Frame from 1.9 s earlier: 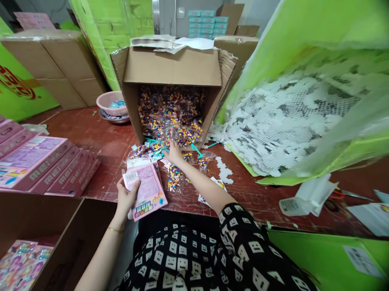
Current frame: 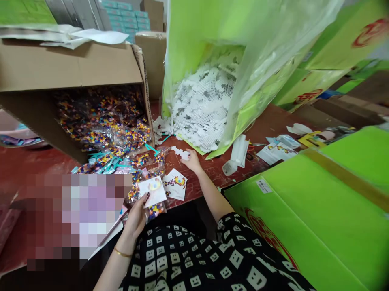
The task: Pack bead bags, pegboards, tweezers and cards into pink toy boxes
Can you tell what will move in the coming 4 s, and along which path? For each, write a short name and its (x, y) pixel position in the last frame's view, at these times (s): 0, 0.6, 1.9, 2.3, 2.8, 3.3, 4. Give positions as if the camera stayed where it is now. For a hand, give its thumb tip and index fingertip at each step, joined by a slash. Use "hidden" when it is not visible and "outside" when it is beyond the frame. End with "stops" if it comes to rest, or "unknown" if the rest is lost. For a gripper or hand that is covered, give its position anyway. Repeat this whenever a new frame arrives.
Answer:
pink toy box: (95, 210) (95, 210) (95, 210) (95, 210) (100, 211) (111, 218) (132, 229)
bag of colored beads: (146, 202) (151, 215) (133, 209) (138, 227) (132, 203) (126, 205) (124, 200)
white pattern card: (153, 191) (150, 195) (130, 192) (143, 206) (145, 194) (140, 196) (142, 193)
white plastic pegboard: (181, 153) (144, 207) (125, 206) (131, 216) (135, 195) (132, 193) (132, 194)
teal tweezers: (165, 139) (163, 141) (126, 198) (133, 208) (139, 189) stops
left hand: (148, 194)/(150, 190) (152, 207)/(149, 196) (136, 197)/(133, 192) (143, 216)/(141, 202) (86, 213)/(61, 221) unknown
right hand: (181, 161)/(184, 149) (164, 148)/(159, 144) (137, 203)/(133, 204) (126, 206)/(121, 200) (134, 183)/(136, 181) (130, 184)/(134, 183) (128, 185)/(128, 180)

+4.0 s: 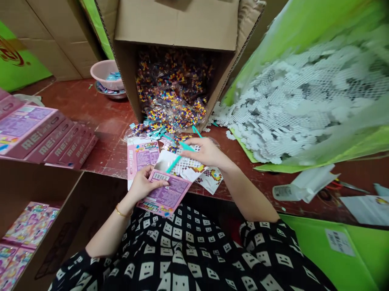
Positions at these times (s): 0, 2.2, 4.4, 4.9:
pink toy box: (165, 191) (180, 166) hidden (19, 118)
left hand: (168, 185)/(159, 176) (160, 177)/(165, 172) unknown
right hand: (179, 155)/(179, 150) (197, 155)/(198, 151) unknown

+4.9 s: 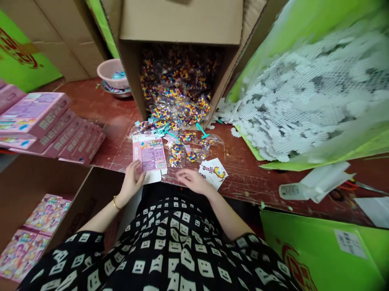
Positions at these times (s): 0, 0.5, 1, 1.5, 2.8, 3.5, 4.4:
pink toy box: (150, 157) (150, 161) (177, 174) (199, 180) (178, 195) (171, 189) (152, 180)
left hand: (145, 173)/(142, 166) (139, 158)/(141, 160) (160, 176)/(162, 170) (180, 191)/(184, 186) (181, 175)/(174, 166) unknown
right hand: (178, 179)/(176, 177) (156, 155)/(159, 148) (180, 168)/(183, 166) unknown

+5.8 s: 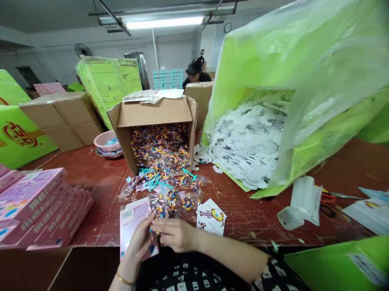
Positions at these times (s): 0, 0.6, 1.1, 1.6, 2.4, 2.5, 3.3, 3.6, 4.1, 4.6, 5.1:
bag of colored beads: hidden (177, 218) (175, 216) (174, 217) (151, 237) (152, 239) (165, 240) (164, 238) (173, 232) (174, 230) (136, 194)
white pattern card: (211, 217) (213, 217) (214, 217) (215, 206) (152, 210) (153, 210) (168, 216) (167, 216) (174, 210) (174, 214) (138, 191)
teal tweezers: hidden hidden hidden (166, 186) (153, 181) (155, 180) (211, 169) (240, 163) (178, 198) (176, 210) (142, 189)
white plastic pegboard: hidden hidden hidden hidden hidden hidden (240, 172) (241, 173) (169, 204) (167, 206) (136, 187)
right hand: (163, 240)/(159, 240) (216, 205)/(219, 210) (221, 205)/(218, 206) (220, 195)/(219, 200) (160, 186)/(156, 183) (161, 184)/(155, 177) (243, 179)/(246, 176) (234, 166)/(235, 162) (174, 194)/(175, 191) (168, 208)/(168, 200) (134, 184)/(139, 182)

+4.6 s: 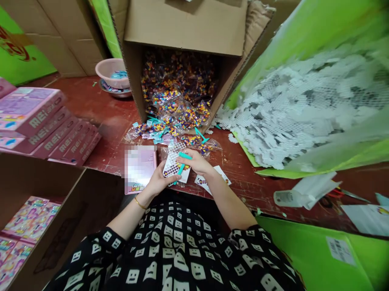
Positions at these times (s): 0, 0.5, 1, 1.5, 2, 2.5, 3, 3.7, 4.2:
pink toy box: (140, 169) (143, 171) (158, 197) (167, 203) (168, 202) (167, 198) (168, 199) (166, 206) (170, 205)
bag of colored beads: (174, 177) (142, 140) (159, 165) (173, 172) hidden hidden hidden hidden hidden
white pattern card: (181, 167) (146, 138) (164, 163) (174, 170) hidden hidden hidden hidden hidden
teal tweezers: (182, 163) (149, 136) (165, 156) (189, 169) hidden hidden hidden hidden hidden
white plastic pegboard: (174, 158) (143, 133) (158, 153) (180, 160) (165, 172) hidden hidden hidden hidden
left hand: (181, 177)/(174, 162) (141, 168)/(126, 160) (158, 178)/(147, 168) (169, 188)/(157, 173) (169, 183)/(158, 172) (166, 180)/(159, 173) (168, 179)/(152, 158) (166, 181)/(160, 174) (171, 184)/(164, 174)
right hand: (176, 161)/(176, 153) (141, 129)/(147, 128) (159, 150)/(165, 146) (178, 166)/(184, 160) (170, 171)/(176, 180) (178, 172)/(177, 170) (176, 180)/(183, 189) (176, 182)/(177, 185) (177, 183)/(171, 177)

